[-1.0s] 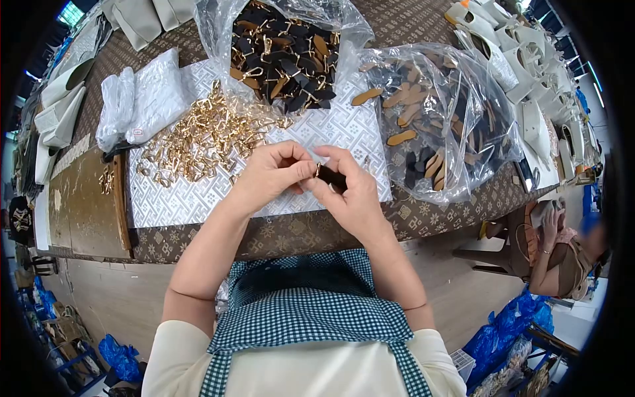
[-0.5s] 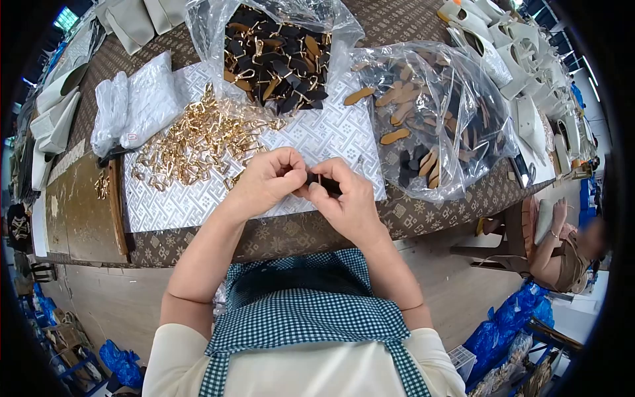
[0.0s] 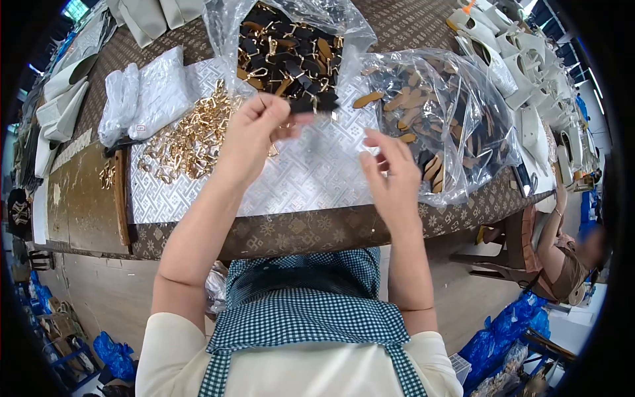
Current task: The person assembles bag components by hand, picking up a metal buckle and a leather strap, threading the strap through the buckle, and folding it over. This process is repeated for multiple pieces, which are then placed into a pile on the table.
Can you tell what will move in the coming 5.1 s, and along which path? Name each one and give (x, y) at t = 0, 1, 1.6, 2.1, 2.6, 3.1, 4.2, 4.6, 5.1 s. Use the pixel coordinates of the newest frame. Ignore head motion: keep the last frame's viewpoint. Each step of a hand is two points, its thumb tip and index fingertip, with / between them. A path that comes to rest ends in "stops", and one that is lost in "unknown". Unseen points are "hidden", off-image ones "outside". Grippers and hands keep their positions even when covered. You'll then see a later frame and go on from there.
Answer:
black leather strap: hidden (332, 159) (338, 170) (339, 175) (335, 165) hidden hidden hidden hidden
gold metal buckle: hidden (312, 148) (320, 162) (329, 170) (338, 165) hidden hidden hidden hidden
black leather strap: hidden (395, 177) (395, 177) (395, 177) (395, 177) (395, 180) (339, 174) (347, 183) (347, 182)
gold metal buckle: hidden hidden hidden hidden hidden (243, 136) (329, 167) (333, 172) (337, 177)
left hand: (283, 101)/(289, 105) (306, 141)/(308, 130) (315, 158)/(317, 157) (317, 164)/(316, 169) (314, 154)/(315, 160) (266, 138)/(259, 138) (320, 161)/(326, 157) (328, 176)/(327, 171) (326, 170)/(324, 174)
right hand: (364, 156)/(370, 135) (335, 165)/(332, 149) (323, 172)/(332, 154) (329, 175)/(333, 163) (337, 172)/(343, 145) (387, 185)/(387, 172) (342, 176)/(333, 161) (332, 185)/(334, 161) (327, 184)/(338, 174)

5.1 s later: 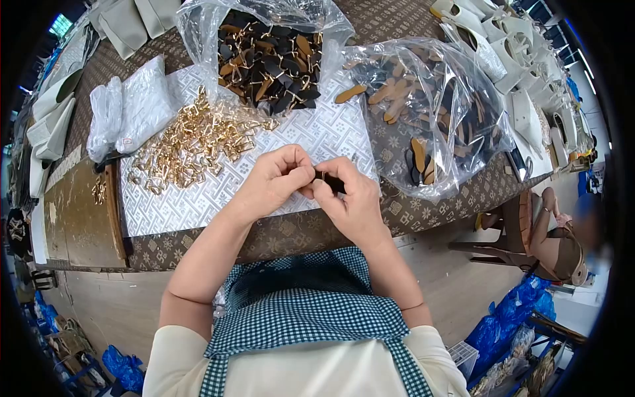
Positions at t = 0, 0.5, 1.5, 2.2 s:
black leather strap: (331, 182) (324, 147) hidden hidden
gold metal buckle: (322, 177) (325, 148) hidden hidden
black leather strap: hidden hidden (333, 157) (317, 170)
gold metal buckle: hidden hidden (279, 152) (298, 163)
left hand: (310, 170)/(310, 174) (297, 133)/(297, 142) (264, 151)/(255, 147) (293, 158)/(294, 158)
right hand: (313, 184)/(324, 173) (359, 162)/(367, 142) (331, 157)/(331, 150) (303, 169)/(307, 157)

